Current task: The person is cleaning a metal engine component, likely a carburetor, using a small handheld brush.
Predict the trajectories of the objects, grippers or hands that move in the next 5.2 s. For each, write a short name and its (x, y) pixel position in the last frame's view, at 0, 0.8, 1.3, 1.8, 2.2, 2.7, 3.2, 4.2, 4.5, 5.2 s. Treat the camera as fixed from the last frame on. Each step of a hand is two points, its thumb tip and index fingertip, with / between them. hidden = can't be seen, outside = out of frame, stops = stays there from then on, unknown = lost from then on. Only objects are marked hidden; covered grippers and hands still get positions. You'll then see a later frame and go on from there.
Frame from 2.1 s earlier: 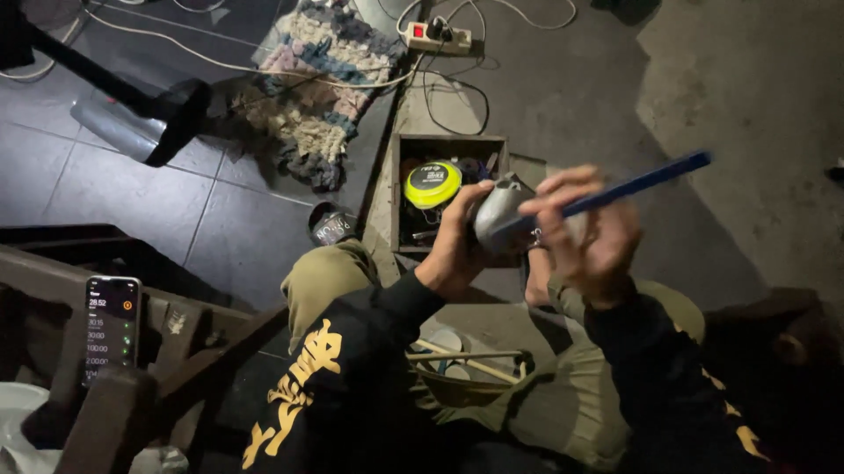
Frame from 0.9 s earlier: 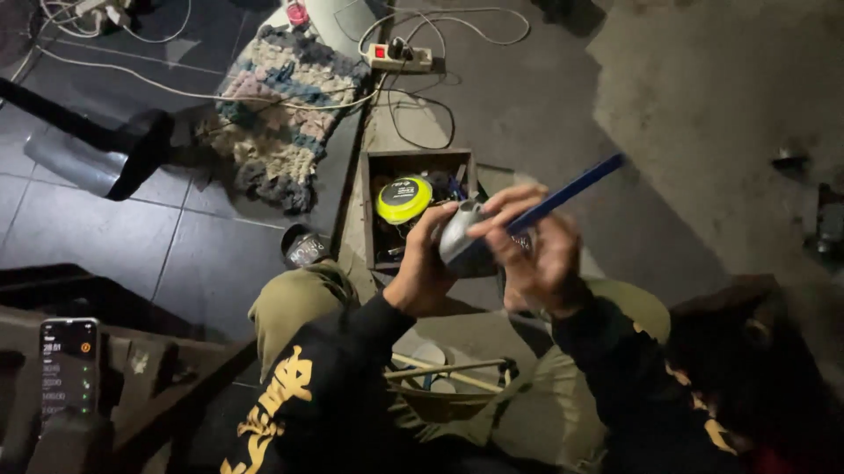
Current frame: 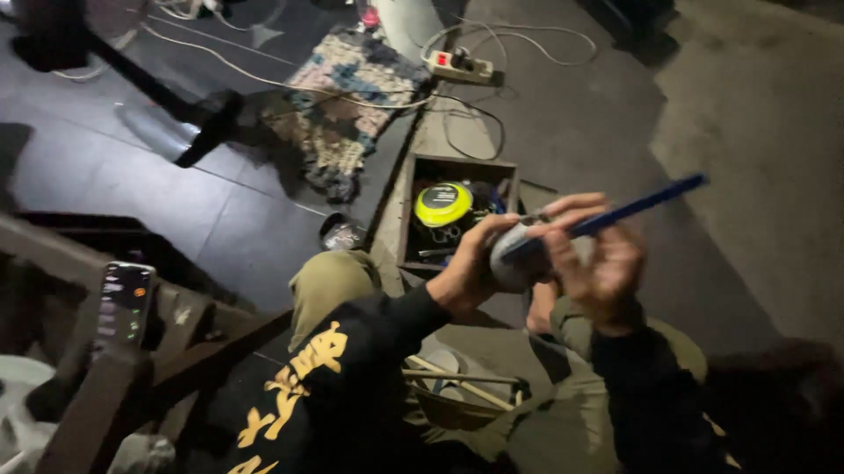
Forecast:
grey metal engine part: (518, 254) (509, 243) (506, 243) (510, 241) (505, 237) (514, 243) (518, 247) (517, 251) (519, 255) (527, 260)
blue long-handled brush: (604, 220) (598, 231) (592, 235) (603, 230) (579, 247) (626, 206) (636, 210) (626, 207) (631, 205) (642, 206)
left hand: (515, 216)/(531, 231) (494, 210)/(514, 217) (494, 206)/(517, 216) (494, 209)/(516, 219) (491, 208)/(510, 215) (534, 274)/(522, 228) (529, 275)/(525, 230) (528, 283)/(528, 230) (531, 285)/(532, 233) (535, 295)/(542, 236)
right hand: (548, 232)/(552, 236) (551, 237)/(557, 242) (537, 249)/(546, 252) (539, 250)/(548, 251) (532, 254)/(543, 257) (604, 211)/(601, 209) (592, 208)/(590, 214) (590, 213)/(591, 216) (597, 210)/(599, 212) (606, 210)/(605, 213)

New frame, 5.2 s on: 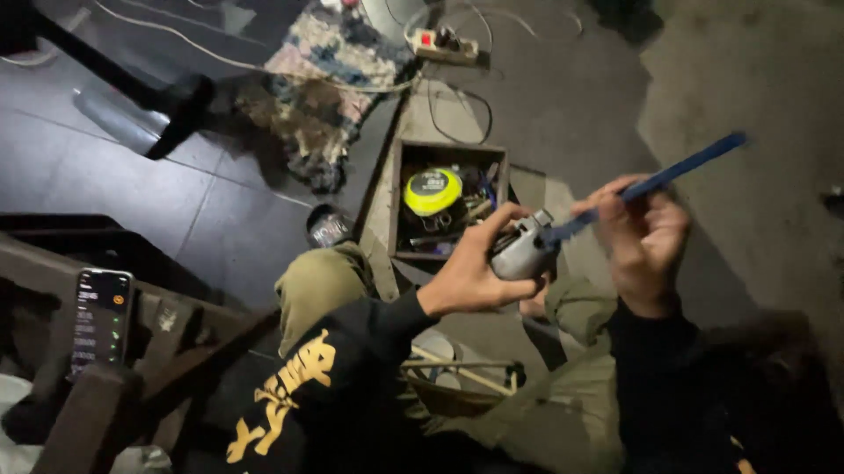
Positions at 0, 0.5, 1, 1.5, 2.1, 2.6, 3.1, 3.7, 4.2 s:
grey metal engine part: (525, 248) (523, 246) (520, 241) (520, 243) (517, 240) (513, 221) (515, 234) stops
blue long-handled brush: (641, 188) (647, 190) (641, 193) (636, 192) (666, 165) (602, 110) (583, 218) stops
left hand: (534, 283)/(540, 223) (533, 278)/(535, 222) (532, 273)/(535, 219) (528, 281)/(535, 217) (527, 278)/(533, 216) (526, 251)/(521, 193) (530, 271)/(519, 215) (534, 281)/(525, 222) (525, 277)/(519, 224)
right hand: (605, 194)/(603, 196) (602, 205)/(605, 199) (598, 210)/(594, 207) (605, 199)/(599, 203) (649, 165)/(638, 164) (547, 146)/(538, 152) (564, 220)/(557, 223) (558, 226)/(560, 231) (557, 222)/(558, 228)

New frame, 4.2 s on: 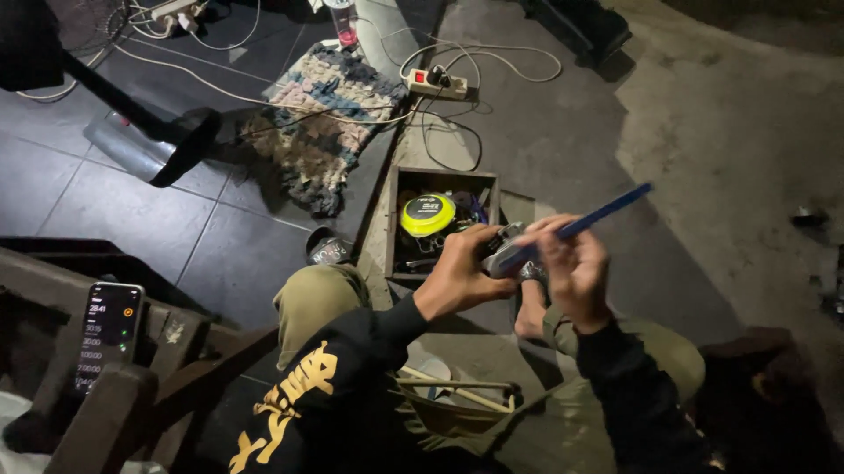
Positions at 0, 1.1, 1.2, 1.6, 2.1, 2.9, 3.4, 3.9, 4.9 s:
grey metal engine part: (505, 252) (512, 255) (513, 253) (510, 259) (512, 251) (519, 241) (518, 247) stops
blue long-handled brush: (572, 228) (596, 223) (605, 222) (572, 235) (610, 223) (586, 240) (604, 231) stops
left hand: (518, 286)/(511, 237) (528, 287)/(517, 243) (528, 287)/(517, 244) (525, 287)/(519, 246) (526, 282)/(518, 237) (518, 277)/(518, 223) stops
right hand: (545, 231)/(546, 237) (564, 227)/(565, 229) (565, 228)/(563, 231) (546, 236)/(547, 243) (568, 227)/(565, 234) (547, 245)/(552, 244) (563, 235)/(564, 238) (570, 233)/(569, 234) (573, 231)/(571, 236)

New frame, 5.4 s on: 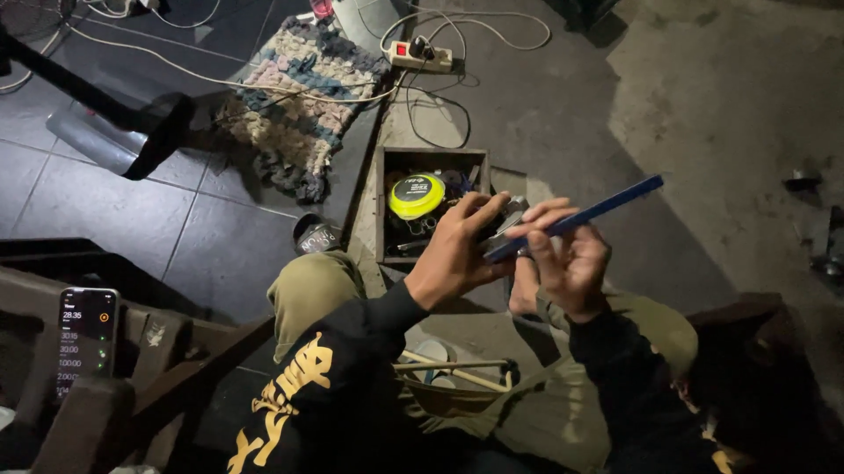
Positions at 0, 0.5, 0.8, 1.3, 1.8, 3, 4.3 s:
grey metal engine part: (505, 228) (508, 228) (507, 228) (504, 225) (502, 231) (515, 231) (453, 216)
blue long-handled brush: (575, 220) (616, 203) (624, 196) (568, 221) (616, 179) (460, 332) (561, 176)
left hand: (516, 266)/(510, 196) (517, 266)/(509, 192) (519, 266)/(508, 192) (517, 266)/(508, 194) (511, 270)/(506, 201) (529, 265)/(518, 204) (475, 243)/(463, 190)
right hand: (539, 226)/(543, 227) (564, 209)/(564, 211) (570, 203)/(570, 208) (534, 227)/(533, 230) (560, 193)/(563, 196) (494, 317)/(507, 332) (537, 187)/(531, 191)

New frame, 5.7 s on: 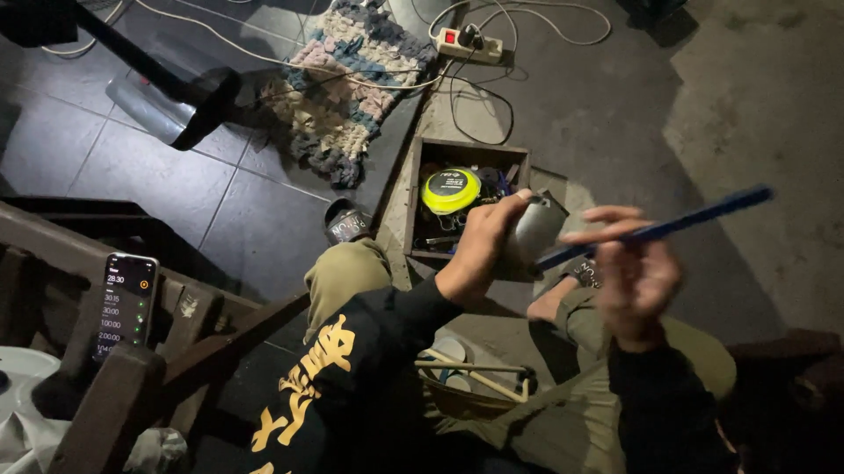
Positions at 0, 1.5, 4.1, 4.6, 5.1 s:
grey metal engine part: (533, 232) (532, 241) (569, 221) (573, 216) (571, 205)
blue long-handled brush: (654, 232) (616, 244) (631, 202) stops
left hand: (541, 194)/(554, 223) (532, 210)/(534, 234) (223, 210)/(181, 214) unknown
right hand: (610, 242)/(603, 239) (579, 254)/(579, 254) (627, 210)/(605, 209) (633, 205)/(606, 203) (633, 201)/(606, 198)

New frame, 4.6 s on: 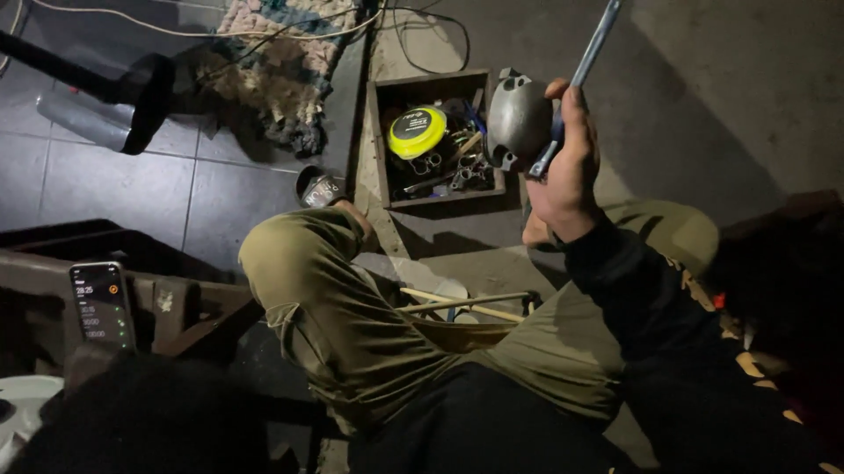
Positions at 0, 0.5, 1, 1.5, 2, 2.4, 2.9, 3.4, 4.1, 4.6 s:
grey metal engine part: (518, 121) (512, 109) (492, 106) (472, 90) (477, 112) (491, 132) (476, 145) (464, 147) (469, 145) (472, 157)
blue long-handled brush: (578, 84) (577, 84) (550, 84) (654, 56) (565, 53) (572, 110) (557, 111) (565, 89) (560, 118) (566, 133)
right hand: (576, 93)/(550, 98) (574, 88)/(548, 93) (527, 104)/(510, 97) (620, 83)/(605, 43) (520, 82)/(527, 84) (526, 140)/(547, 122) (513, 127)/(540, 119) (515, 116)/(540, 106) (527, 120)/(548, 119) (524, 139)/(549, 139)

